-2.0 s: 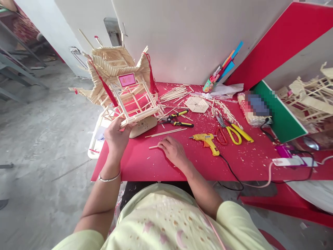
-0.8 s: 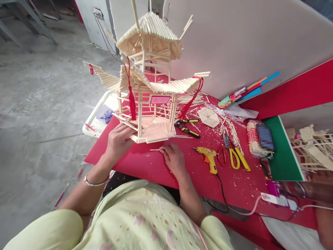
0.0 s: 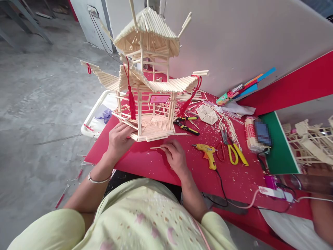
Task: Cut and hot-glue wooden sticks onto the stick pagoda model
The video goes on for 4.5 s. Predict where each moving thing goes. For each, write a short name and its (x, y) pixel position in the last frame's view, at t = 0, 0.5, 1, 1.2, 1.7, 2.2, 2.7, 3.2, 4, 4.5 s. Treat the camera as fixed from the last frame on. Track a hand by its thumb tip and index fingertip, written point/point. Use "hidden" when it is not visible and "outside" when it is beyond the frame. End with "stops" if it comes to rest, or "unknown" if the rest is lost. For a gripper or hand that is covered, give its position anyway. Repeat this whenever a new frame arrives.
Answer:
short wooden stick: (157, 148) (157, 139) (156, 139) (157, 139) (156, 139) (156, 140) (159, 142) (159, 152) stops
yellow hot glue gun: (208, 151) (208, 151) (208, 151) (208, 151) (208, 151) (208, 151) (208, 151) (208, 151) (206, 145) (183, 145)
right hand: (164, 147)/(160, 147) (167, 138)/(163, 136) (165, 139)/(161, 137) (165, 139)/(162, 138) (165, 139)/(162, 137) (165, 139)/(162, 138) (168, 142)/(165, 141) (166, 153)/(166, 149) (202, 158)/(202, 150) (177, 149)/(189, 138)

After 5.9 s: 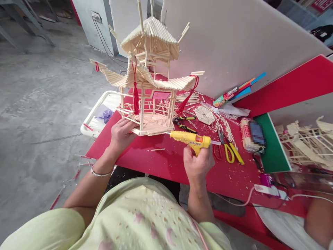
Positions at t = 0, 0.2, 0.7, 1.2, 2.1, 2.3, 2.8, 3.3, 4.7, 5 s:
short wooden stick: (158, 149) (158, 149) (158, 149) (158, 149) (158, 149) (158, 149) (157, 150) (156, 151) (156, 134) (157, 134)
yellow hot glue gun: (194, 141) (196, 141) (193, 141) (183, 141) (202, 153) stops
right hand: (193, 146)/(197, 141) (194, 146)/(200, 141) (192, 147)/(197, 141) (183, 146)/(186, 141) (197, 156)/(204, 160) (199, 155)/(204, 154) (159, 153)/(161, 153) (160, 153)/(160, 152) (165, 136)/(162, 134) (163, 141)/(159, 137)

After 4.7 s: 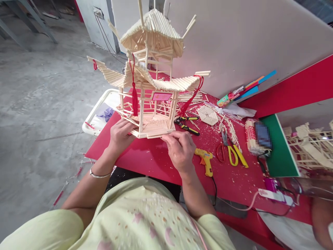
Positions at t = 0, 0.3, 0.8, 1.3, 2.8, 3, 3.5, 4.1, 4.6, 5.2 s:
right hand: (166, 138)/(162, 136) (164, 143)/(159, 140) (161, 144)/(159, 136) (159, 146)/(158, 136) (155, 148)/(154, 138) (155, 148)/(153, 138) (154, 149)/(153, 138) (162, 153)/(162, 146) (180, 147)/(177, 146) (175, 143)/(173, 141)

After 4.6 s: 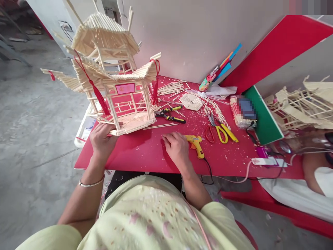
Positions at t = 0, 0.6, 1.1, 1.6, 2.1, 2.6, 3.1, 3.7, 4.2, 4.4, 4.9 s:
wooden stick pagoda model: (113, 78) (115, 76) (116, 73) (114, 78) (118, 83) (120, 82) (122, 83) (121, 87) stops
short wooden stick: (137, 128) (135, 128) (134, 124) (135, 129) (137, 135) stops
long thin wooden stick: (160, 126) (160, 126) (160, 127) (156, 134) (157, 139) (157, 139) (157, 139) (157, 139) (157, 139) (161, 136) (161, 135)
left hand: (119, 130)/(119, 129) (121, 129)/(118, 127) (122, 126)/(117, 124) (122, 129)/(118, 128) (118, 133)/(122, 131) (118, 132)/(122, 130) (116, 137)/(118, 131) (107, 148)/(105, 145) (149, 146)/(146, 146) (146, 145)/(144, 147) (147, 146)/(144, 149)
right hand: (166, 138)/(164, 137) (161, 135)/(159, 133) (161, 120)/(158, 121) (154, 134)/(152, 134) (148, 133)/(152, 114) (152, 127)/(149, 115) (153, 128)/(150, 117) (159, 141)/(159, 143) (193, 149)/(191, 143) (201, 145)/(200, 140) (162, 146)/(161, 148)

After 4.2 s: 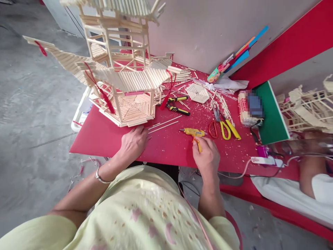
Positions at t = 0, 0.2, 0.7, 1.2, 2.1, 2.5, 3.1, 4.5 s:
long thin wooden stick: (160, 128) (163, 127) (163, 125) (165, 135) (153, 124) stops
left hand: (150, 136)/(146, 135) (146, 135)/(144, 137) (147, 136)/(144, 138) (150, 152)/(151, 149) (136, 129)/(137, 132) stops
right hand: (195, 142)/(194, 136) (204, 139)/(203, 134) (164, 137)/(162, 139) (162, 133)/(159, 135) (158, 120)/(159, 123) (158, 118)/(158, 124) (158, 117)/(159, 124) (149, 122)/(148, 127)

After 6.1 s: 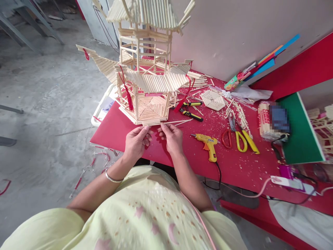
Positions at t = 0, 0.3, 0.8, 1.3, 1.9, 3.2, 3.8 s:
long thin wooden stick: (168, 123) (175, 127) (206, 118) (218, 111) (216, 91) (220, 93) (223, 98)
black and yellow cutting pliers: (189, 110) (189, 110) (189, 110) (184, 109) (226, 113) (212, 116) (214, 119)
left hand: (149, 126)/(149, 129) (158, 136)/(159, 136) (189, 130)/(188, 131) (204, 123)/(201, 126) (209, 105)/(204, 109) (208, 106)/(203, 114) (215, 111)/(209, 116)
right hand: (162, 122)/(161, 128) (164, 131)/(162, 136) (193, 129)/(186, 126) (194, 116)/(190, 100) (226, 123)/(229, 110) (219, 129)/(214, 115) (220, 132)/(214, 117)

